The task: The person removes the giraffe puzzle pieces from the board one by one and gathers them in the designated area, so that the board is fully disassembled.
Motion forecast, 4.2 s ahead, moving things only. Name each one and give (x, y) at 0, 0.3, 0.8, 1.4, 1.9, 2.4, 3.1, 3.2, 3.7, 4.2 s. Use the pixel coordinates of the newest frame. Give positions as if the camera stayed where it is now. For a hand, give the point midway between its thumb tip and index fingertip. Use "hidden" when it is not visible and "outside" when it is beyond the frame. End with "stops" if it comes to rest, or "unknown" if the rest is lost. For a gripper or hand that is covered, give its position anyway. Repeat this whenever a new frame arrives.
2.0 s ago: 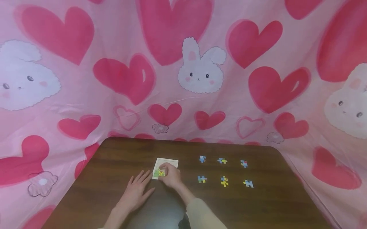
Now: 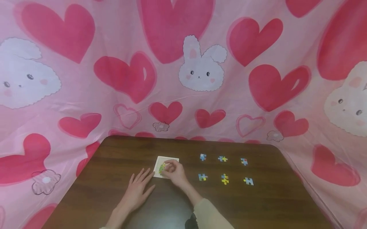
green and yellow corner puzzle piece: (163, 169) (170, 168) (187, 176) (204, 189) (205, 197) stops
right hand: (162, 170) (170, 169) (188, 178) (206, 192) (206, 200) (207, 201) (197, 192) (193, 189) (175, 178) (164, 176)

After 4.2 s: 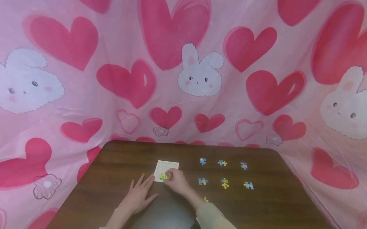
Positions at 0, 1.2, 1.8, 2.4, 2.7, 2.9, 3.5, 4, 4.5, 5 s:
yellow and green giraffe puzzle piece: (163, 176) (164, 176) (163, 176) (164, 177) (163, 178) (163, 178) (167, 176) (177, 179) (196, 188) (217, 197)
right hand: (164, 180) (162, 180) (162, 181) (164, 180) (164, 182) (164, 181) (167, 179) (178, 183) (197, 193) (218, 202)

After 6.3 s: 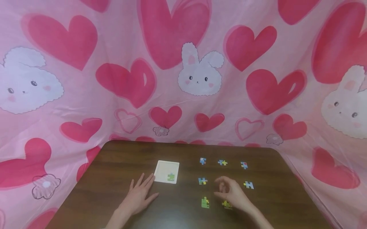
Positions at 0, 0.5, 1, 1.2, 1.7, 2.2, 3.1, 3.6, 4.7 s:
green corner puzzle piece: (171, 177) (171, 177) (171, 178) (172, 177) (173, 176) (170, 177) (183, 180) (217, 194) (255, 210)
right hand: (215, 191) (181, 179) (170, 180) (170, 180) (170, 179) (169, 180) (183, 183) (219, 196) (257, 214)

